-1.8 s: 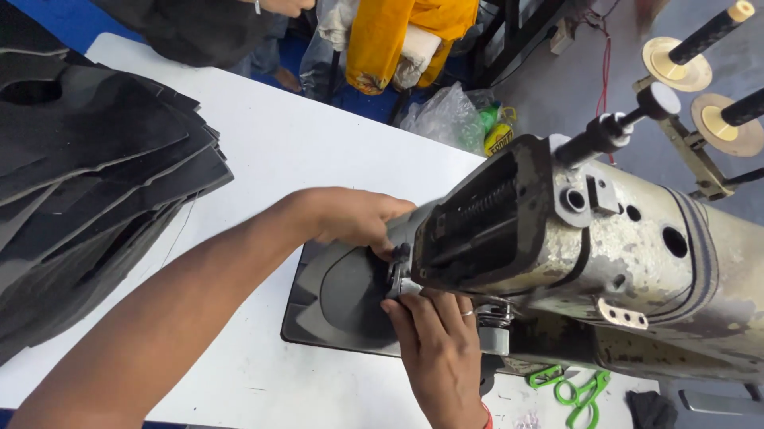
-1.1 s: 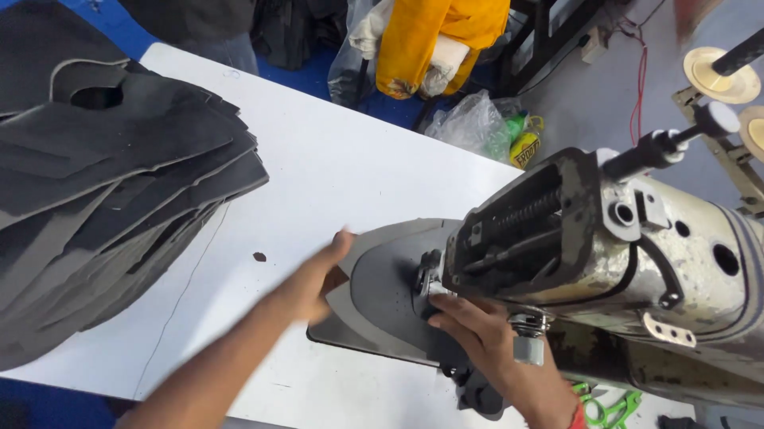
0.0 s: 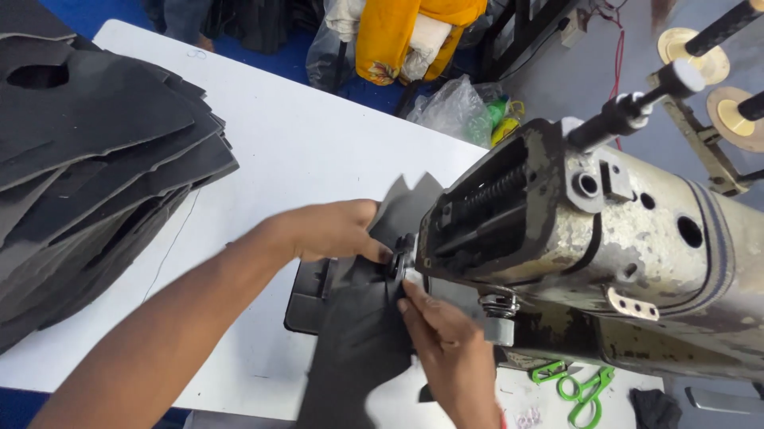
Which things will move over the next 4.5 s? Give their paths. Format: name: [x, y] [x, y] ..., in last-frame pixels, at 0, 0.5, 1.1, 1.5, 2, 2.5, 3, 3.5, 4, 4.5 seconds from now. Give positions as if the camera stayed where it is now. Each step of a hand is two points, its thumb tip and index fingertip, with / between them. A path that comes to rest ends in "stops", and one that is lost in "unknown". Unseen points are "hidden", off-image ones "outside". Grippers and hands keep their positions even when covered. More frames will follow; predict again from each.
black shoe upper with grey edge: [388, 292] [386, 293] [379, 292] [382, 284] [382, 268] [371, 255] [373, 278] [365, 321] [357, 317] [364, 304]
left hand: [390, 257]/[382, 236] [384, 286]/[387, 234] [384, 292]/[380, 245] [382, 271]/[382, 222] [383, 240]/[384, 195] [354, 246]/[347, 216] [361, 251]/[363, 236] [389, 283]/[379, 274] [376, 303]/[373, 277] [382, 290]/[365, 273]
right hand: [402, 309]/[405, 281] [399, 311]/[404, 286] [392, 320]/[402, 290] [388, 307]/[401, 283] [397, 298]/[404, 278] [418, 329]/[428, 305] [434, 349]/[475, 305] [390, 366]/[428, 309] [364, 361]/[411, 307] [368, 350]/[423, 296]

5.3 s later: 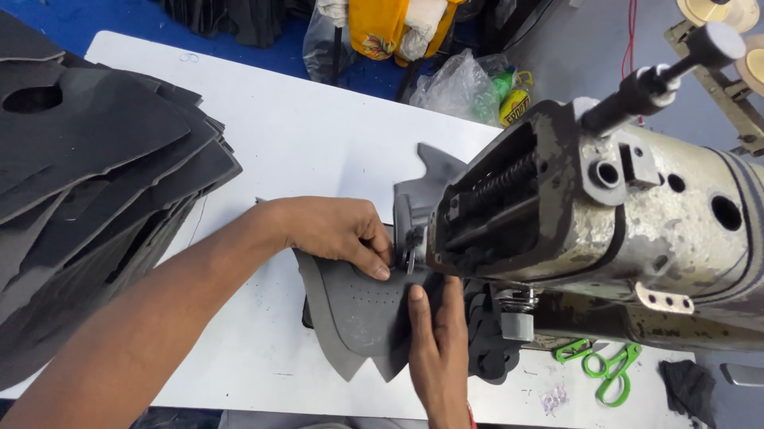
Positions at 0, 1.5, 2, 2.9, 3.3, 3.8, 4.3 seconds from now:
black shoe upper with grey edge: [382, 268] [370, 284] [369, 282] [393, 264] [390, 239] [394, 227] [388, 216]
left hand: [384, 282]/[383, 283] [396, 292]/[358, 299] [396, 288]/[373, 295] [397, 308]/[404, 288] [399, 270]/[401, 248] [402, 255]/[409, 225] [396, 243]/[394, 215]
right hand: [416, 290]/[434, 260] [419, 329]/[443, 290] [391, 379]/[421, 320] [447, 325]/[451, 286] [469, 295]/[457, 274] [470, 282]/[474, 263] [510, 254]/[516, 247]

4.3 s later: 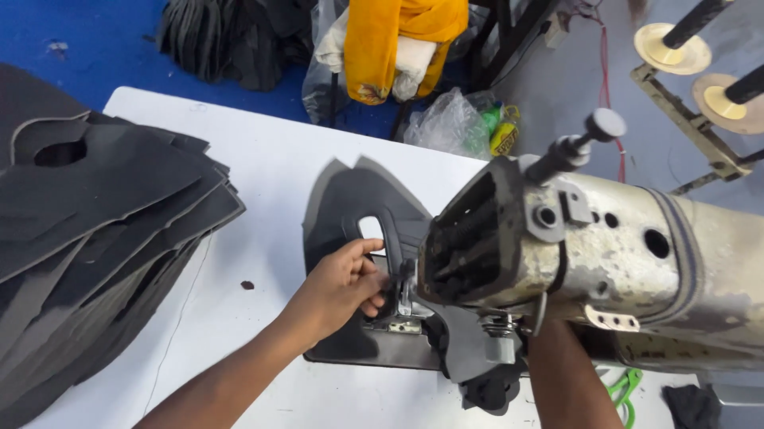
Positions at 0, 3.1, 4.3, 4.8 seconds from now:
black shoe upper with grey edge: [382, 248] [394, 267] stops
black shoe upper with grey edge: [95, 181] [404, 378] [405, 359] [403, 349]
left hand: [384, 277]/[383, 250] [352, 358]/[370, 326] [371, 305]/[375, 295] [368, 303]/[362, 292]
right hand: [502, 280]/[507, 274] [491, 428]/[498, 412] [482, 341]/[477, 341] [478, 335]/[476, 333]

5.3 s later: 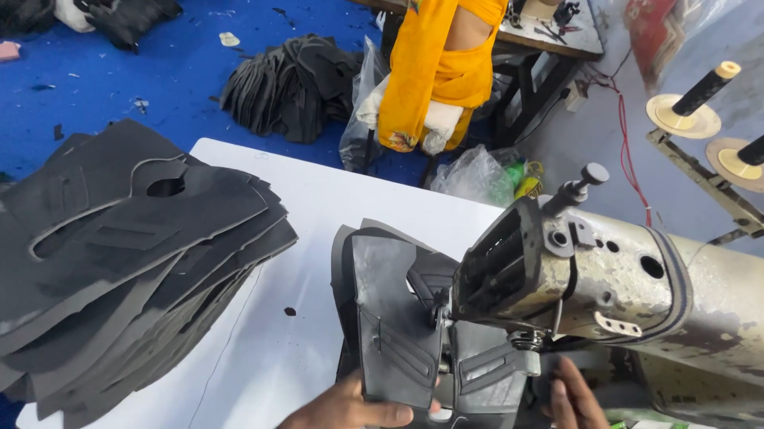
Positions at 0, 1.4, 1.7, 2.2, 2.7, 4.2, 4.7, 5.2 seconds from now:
black shoe upper with grey edge: [424, 265] [424, 265] [424, 265] [424, 265] [424, 265] [424, 265] [426, 262] [378, 181]
black shoe upper with grey edge: [430, 363] [415, 353] [418, 358] [416, 355] [419, 352] [422, 341] [429, 350] [421, 343]
black U-shaped eyelet trim: [547, 387] [428, 406] [430, 413] [428, 408] [429, 402] [436, 377] [442, 388] [437, 383]
left hand: [412, 408]/[430, 376] [407, 398]/[411, 369] [409, 400]/[413, 377] [407, 391]/[410, 366] [409, 386]/[410, 376] [420, 366]/[427, 358] [421, 375]/[428, 353] [417, 367]/[416, 333]
right hand: [561, 391]/[566, 366] [465, 393]/[469, 364] [480, 416]/[488, 400] [448, 415]/[467, 394] [479, 393]/[502, 384] [432, 326]/[443, 335] [499, 295]/[505, 274] [394, 175]/[417, 161]

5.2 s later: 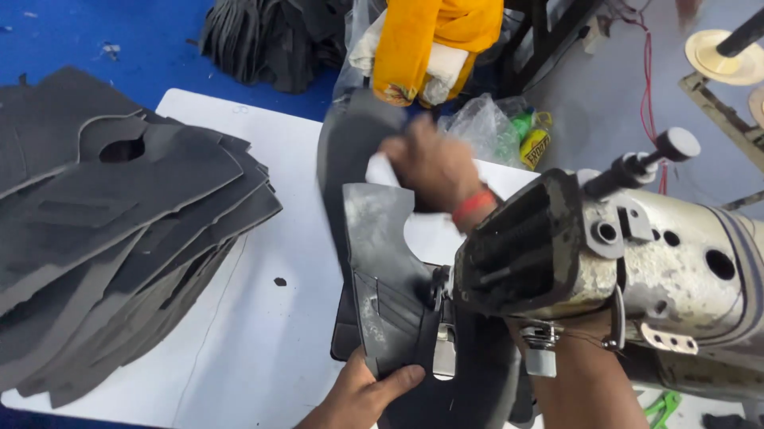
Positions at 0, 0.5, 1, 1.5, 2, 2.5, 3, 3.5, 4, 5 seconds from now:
black shoe upper with grey edge: [376, 155] [419, 103] hidden hidden hidden hidden hidden hidden hidden hidden
black shoe upper with grey edge: [424, 340] [424, 335] [421, 331] [426, 309] [431, 294] [441, 297] [426, 300] [430, 310] [440, 334] [424, 344]
black U-shaped eyelet trim: [442, 384] [444, 377] [442, 363] [443, 337] [444, 324] [441, 309] [428, 300] [430, 306] [434, 309] [435, 316]
left hand: [419, 368]/[419, 326] [420, 364]/[428, 346] [421, 355]/[424, 328] [434, 323]/[434, 309] [429, 322]/[406, 285] [440, 293]/[451, 248] [437, 278]/[460, 261] [409, 359]/[409, 327] [425, 332]/[423, 321] [438, 335]/[431, 279]
right hand: [395, 147]/[421, 130] [473, 329]/[466, 322] [465, 353]/[432, 316] [459, 343]/[457, 315] [456, 342]/[457, 319] [450, 331]/[455, 315] [448, 334]/[475, 303] [459, 348]/[452, 321] [453, 347]/[459, 323] [445, 350]/[451, 320]

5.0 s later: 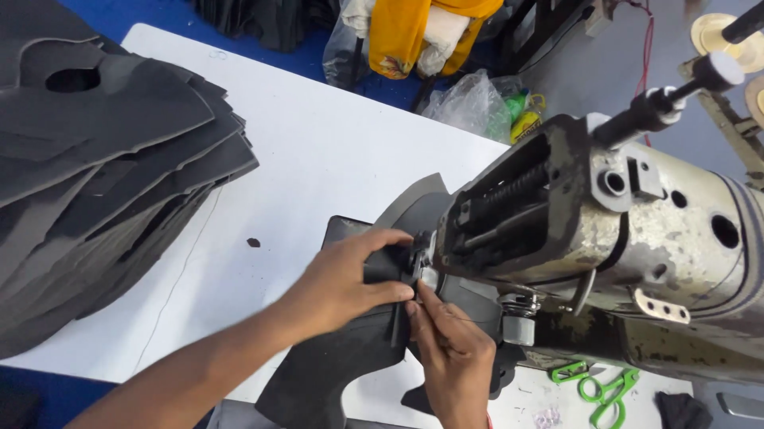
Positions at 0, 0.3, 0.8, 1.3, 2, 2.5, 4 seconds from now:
black shoe upper with grey edge: [394, 304] [393, 301] [391, 293] [396, 271] [383, 256] [388, 267] [386, 294]
black U-shaped eyelet trim: [407, 276] [406, 274] [405, 264] [414, 219] [349, 201] [392, 229] [393, 306]
left hand: [408, 294]/[406, 239] [402, 292]/[400, 245] [397, 286]/[402, 239] [404, 248]/[403, 205] [355, 264]/[345, 230] [381, 240]/[385, 232] [411, 275]/[405, 245]
right hand: [415, 311]/[422, 283] [415, 317]/[419, 290] [406, 308]/[418, 280] [412, 297]/[420, 277] [428, 329]/[450, 283] [446, 324]/[440, 311] [393, 340]/[445, 280]

